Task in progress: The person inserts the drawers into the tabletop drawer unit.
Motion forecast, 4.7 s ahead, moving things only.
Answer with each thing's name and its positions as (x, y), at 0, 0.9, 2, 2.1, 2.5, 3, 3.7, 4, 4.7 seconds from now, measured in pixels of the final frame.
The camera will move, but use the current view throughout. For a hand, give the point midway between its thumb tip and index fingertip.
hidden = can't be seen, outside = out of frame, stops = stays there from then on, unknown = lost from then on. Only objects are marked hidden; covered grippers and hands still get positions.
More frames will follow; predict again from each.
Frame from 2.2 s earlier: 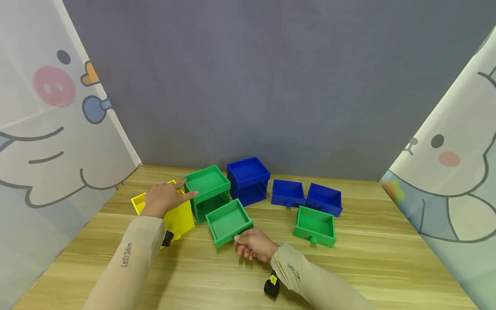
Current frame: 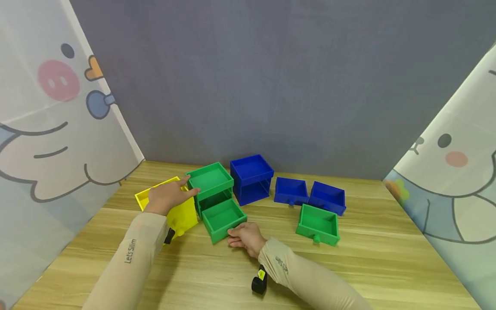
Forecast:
green plastic drawer: (224, 220) (224, 214) (222, 215) (222, 215) (221, 212) (220, 209) (219, 208) stops
right hand: (225, 237) (225, 233) (221, 233) (222, 233) (221, 229) (219, 226) (219, 225) (219, 226) (216, 219)

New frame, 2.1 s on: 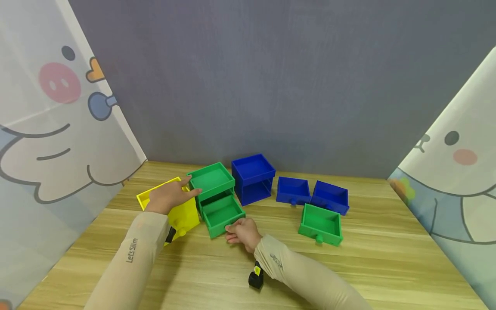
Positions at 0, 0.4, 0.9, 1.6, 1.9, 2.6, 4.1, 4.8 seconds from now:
green plastic drawer: (223, 215) (222, 213) (221, 210) (220, 208) (220, 207) (218, 206) stops
right hand: (224, 233) (223, 230) (221, 226) (220, 225) (220, 226) (218, 219) (247, 235) (308, 260)

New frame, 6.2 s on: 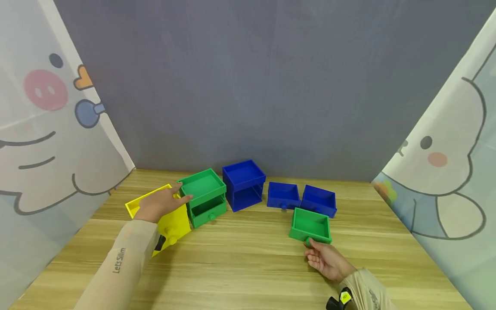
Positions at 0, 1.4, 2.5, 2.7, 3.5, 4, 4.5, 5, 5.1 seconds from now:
green plastic drawer: (311, 226) (302, 221) (252, 224) (247, 222) (227, 219) (224, 219) (219, 216) stops
right hand: (309, 246) (303, 243) (255, 247) (249, 246) (227, 242) (222, 241) (218, 238) stops

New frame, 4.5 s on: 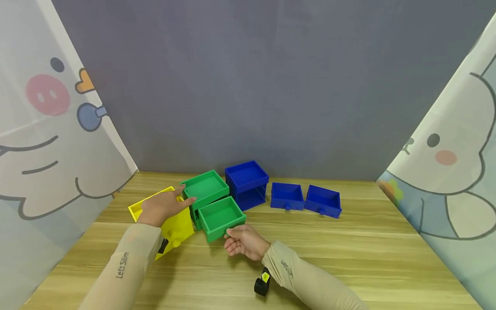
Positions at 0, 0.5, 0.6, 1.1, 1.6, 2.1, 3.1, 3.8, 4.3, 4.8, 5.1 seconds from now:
green plastic drawer: (222, 218) (218, 217) (218, 217) (218, 216) (219, 215) (218, 213) (216, 211) stops
right hand: (222, 241) (221, 239) (221, 239) (221, 238) (220, 235) (218, 233) (215, 226) (213, 225) (215, 226) (215, 223) (214, 222)

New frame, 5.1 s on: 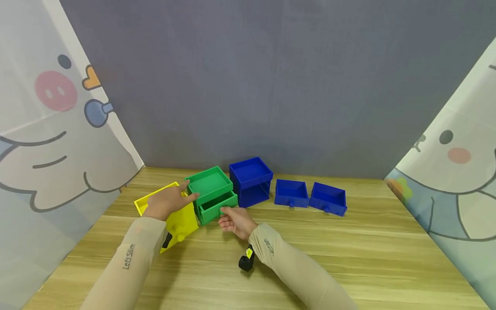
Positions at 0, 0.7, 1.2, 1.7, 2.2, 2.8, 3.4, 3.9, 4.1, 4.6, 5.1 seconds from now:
green plastic drawer: (217, 206) (214, 204) (214, 205) (212, 204) (213, 203) (227, 201) stops
left hand: (189, 191) (189, 191) (189, 191) (189, 191) (189, 191) (188, 191) (197, 187) (235, 185) (237, 185) (237, 184) (237, 180)
right hand: (217, 217) (215, 213) (213, 212) (212, 211) (212, 211) (218, 211) (279, 213) (301, 209) (300, 210) (293, 209) (290, 207)

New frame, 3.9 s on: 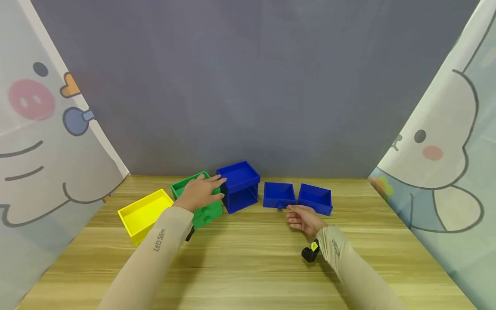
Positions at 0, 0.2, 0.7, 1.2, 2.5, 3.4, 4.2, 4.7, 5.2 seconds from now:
blue plastic drawer: (279, 195) (279, 195) (279, 195) (279, 195) (276, 208) (257, 208) (250, 209) stops
right hand: (288, 211) (288, 212) (281, 211) (278, 209) (281, 227) (261, 227) (255, 227) stops

